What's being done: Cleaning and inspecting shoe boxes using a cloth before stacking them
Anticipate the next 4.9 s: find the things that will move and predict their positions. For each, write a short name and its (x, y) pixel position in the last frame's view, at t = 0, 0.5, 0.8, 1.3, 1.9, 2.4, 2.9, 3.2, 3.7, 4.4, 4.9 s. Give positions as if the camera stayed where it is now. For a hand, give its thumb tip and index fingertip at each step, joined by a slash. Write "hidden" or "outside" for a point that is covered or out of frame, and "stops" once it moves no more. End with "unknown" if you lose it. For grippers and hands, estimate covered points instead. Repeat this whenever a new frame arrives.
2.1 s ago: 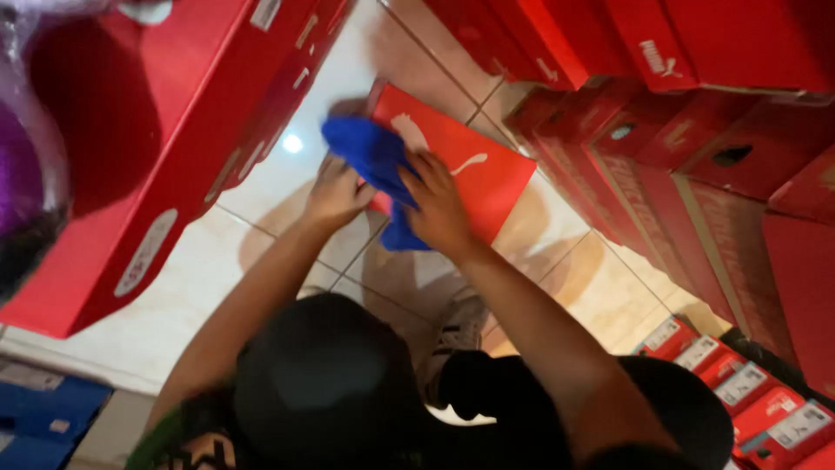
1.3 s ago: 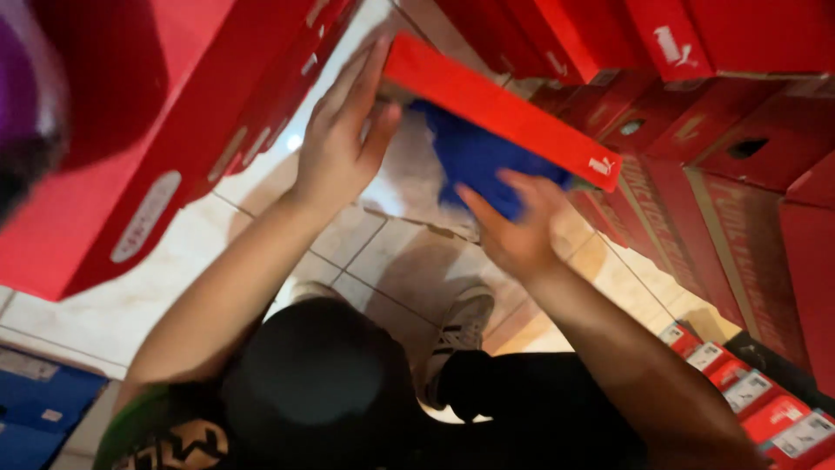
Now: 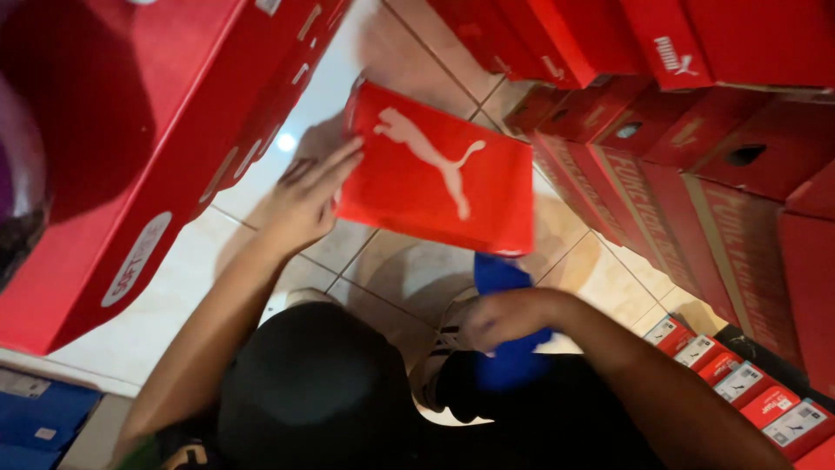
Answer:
blue cleaning cloth: (506, 320) (491, 248) (497, 279) (606, 306) outside (588, 460) (643, 392) (625, 372) (774, 452) outside outside
red shoe box with white Puma logo: (440, 167) (433, 162) (438, 194) (485, 97) hidden outside outside outside outside stops
left hand: (330, 193)/(362, 158) (372, 164)/(349, 115) (376, 189)/(359, 141) (318, 166)/(249, 33) unknown
right hand: (475, 350)/(483, 356) (463, 199)/(477, 189) (463, 241)/(474, 225) (546, 229)/(556, 182) outside (648, 443)/(632, 431) (672, 388)/(660, 371) (645, 389)/(646, 377) (780, 433)/(776, 424) outside outside

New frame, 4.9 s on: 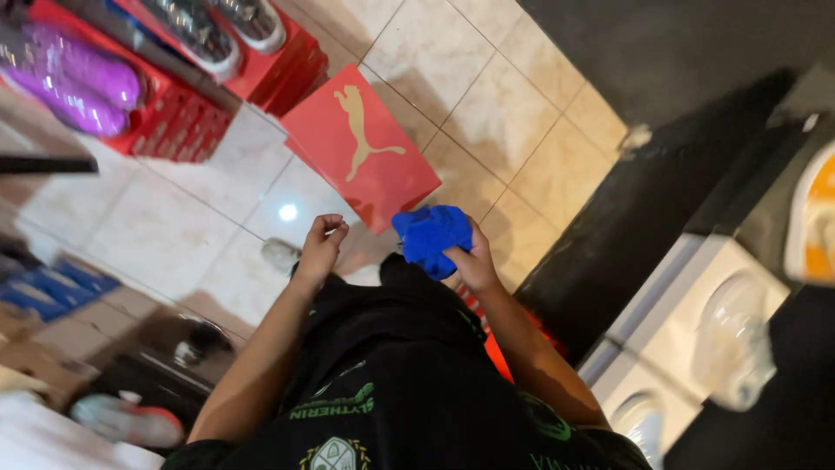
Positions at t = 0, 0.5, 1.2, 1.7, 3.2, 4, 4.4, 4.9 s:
blue cleaning cloth: (433, 238) (423, 186) (442, 65) (360, 119) (320, 95) (313, 153) (345, 148) (302, 70)
left hand: (345, 227)/(341, 221) (368, 219)/(361, 214) (399, 211)/(384, 224) (390, 209)/(391, 219) (385, 205)/(384, 213) (378, 187)/(385, 221) (379, 190)/(386, 216) (379, 191)/(387, 212)
right hand: (443, 250)/(449, 215) (432, 197)/(432, 163) (457, 57)/(432, 30) (375, 104)/(355, 134) (332, 76)/(296, 91) (348, 207)/(333, 191) (369, 142)/(352, 165) (297, 66)/(291, 65)

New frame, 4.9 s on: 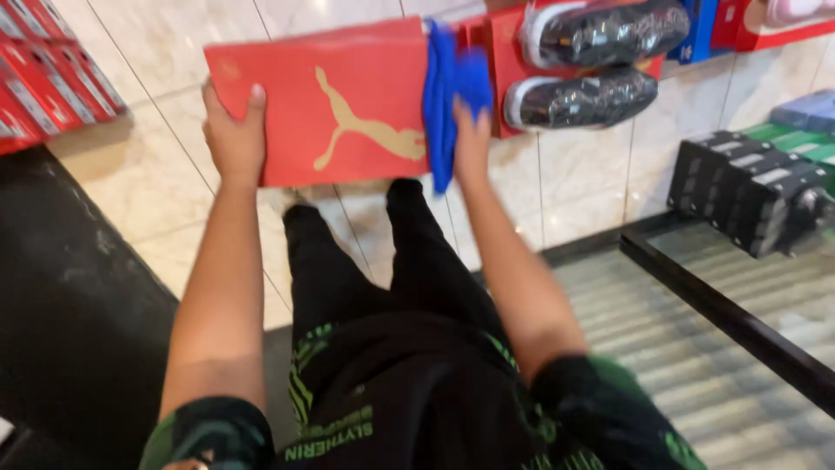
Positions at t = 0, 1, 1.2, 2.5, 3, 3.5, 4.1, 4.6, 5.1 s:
blue cleaning cloth: (453, 102) (348, 212) (370, 117) (376, 170) (366, 146) (380, 142) (545, 172) (455, 177) (395, 259)
red shoe box with gold Puma logo: (326, 111) (344, 101) (335, 98) (322, 174) (303, 177) (339, 169) (339, 108) (355, 109) (262, 234)
left hand: (258, 88)/(221, 74) (266, 81)/(224, 64) (261, 82)/(224, 63) (287, 268)/(263, 217) (282, 273)/(261, 220) (280, 271)/(273, 236) (185, 105)/(205, 76) (266, 60)/(249, 80) (158, 234)/(173, 227)
right hand: (459, 102)/(465, 92) (356, 197)/(363, 173) (339, 92)/(377, 50) (368, 198)/(367, 184) (358, 186)/(354, 165) (365, 187)/(357, 169) (498, 187)/(503, 156) (420, 151)/(435, 110) (342, 259)/(347, 180)

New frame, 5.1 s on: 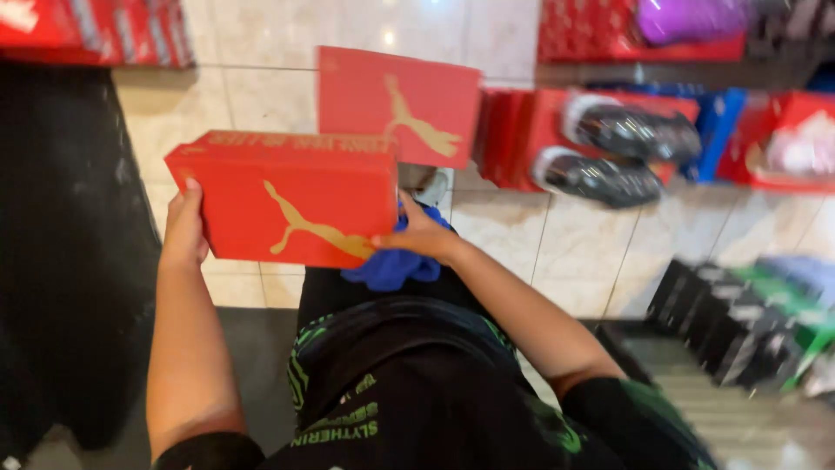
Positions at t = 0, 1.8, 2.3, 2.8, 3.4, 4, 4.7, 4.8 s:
blue cleaning cloth: (398, 261) (219, 147) (305, 186) (446, 95) (405, 53) (432, 55) (471, 181) (429, 188)
red shoe box with gold Puma logo: (290, 202) hidden (153, 99) stops
left hand: (195, 175)/(208, 175) (191, 142)/(193, 141) (282, 196)/(291, 193) (330, 91)/(316, 75) (338, 95)/(321, 74) (332, 97)/(317, 80) (342, 97)/(327, 77) (340, 97)/(326, 77)
right hand: (354, 243)/(379, 182) (218, 129)/(227, 140) (302, 197)/(320, 178) (424, 122)/(464, 85) (398, 37)/(426, 56) (428, 49)/(452, 33) (481, 172)/(474, 166) (449, 171)/(443, 163)

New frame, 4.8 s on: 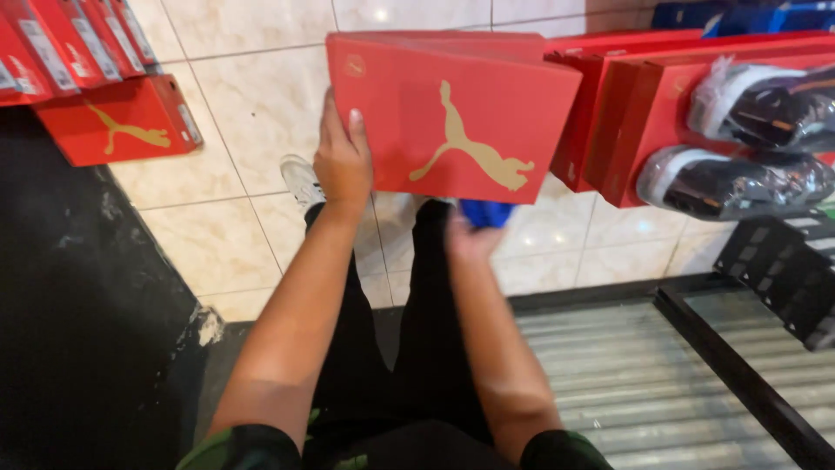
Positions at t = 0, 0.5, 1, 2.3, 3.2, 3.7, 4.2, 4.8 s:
blue cleaning cloth: (485, 211) (371, 245) (333, 121) (379, 218) (677, 333) (528, 206) (418, 283) (232, 201)
red shoe box with gold Puma logo: (453, 120) (453, 123) (462, 119) (435, 168) (444, 168) (461, 95) (268, 177) (122, 163)
left hand: (355, 114)/(331, 89) (345, 211)/(318, 166) (319, 116)/(329, 106) (330, 194)/(340, 188) (309, 184)/(321, 155) (358, 95)/(323, 64) (213, 200)/(190, 168) (93, 174)/(88, 168)
right hand: (510, 187)/(500, 176) (368, 234)/(367, 224) (500, 143)/(584, 99) (356, 254)/(354, 205) (616, 261)/(688, 300) (535, 155)/(543, 126) (396, 237)/(414, 203) (216, 182)/(224, 162)

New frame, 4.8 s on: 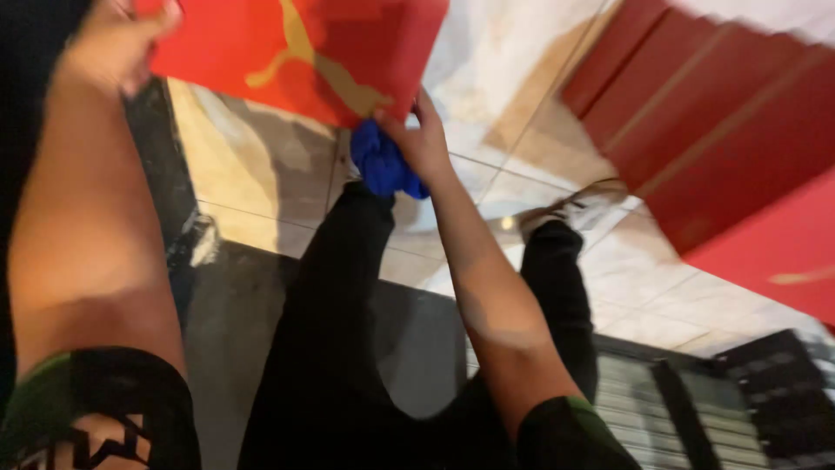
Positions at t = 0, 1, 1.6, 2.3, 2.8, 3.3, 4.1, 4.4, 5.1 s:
blue cleaning cloth: (385, 161) (397, 175) outside outside outside outside (570, 234) (716, 336) (731, 150)
red shoe box with gold Puma logo: (300, 52) outside outside stops
red shoe box with gold Puma logo: (776, 248) (776, 248) (776, 248) (817, 193) (826, 190) (783, 185) outside outside outside
left hand: (183, 19)/outside (294, 50)/(290, 28) outside (811, 185)/(737, 119) (787, 176)/(730, 118) (754, 161)/(717, 117) (788, 172)/(733, 117) (807, 321)/(782, 231) (774, 100)/(779, 72)
right hand: (379, 123)/(397, 95) (411, 142)/(412, 150) outside outside outside outside (626, 230)/(609, 219) (691, 309)/(681, 280) outside

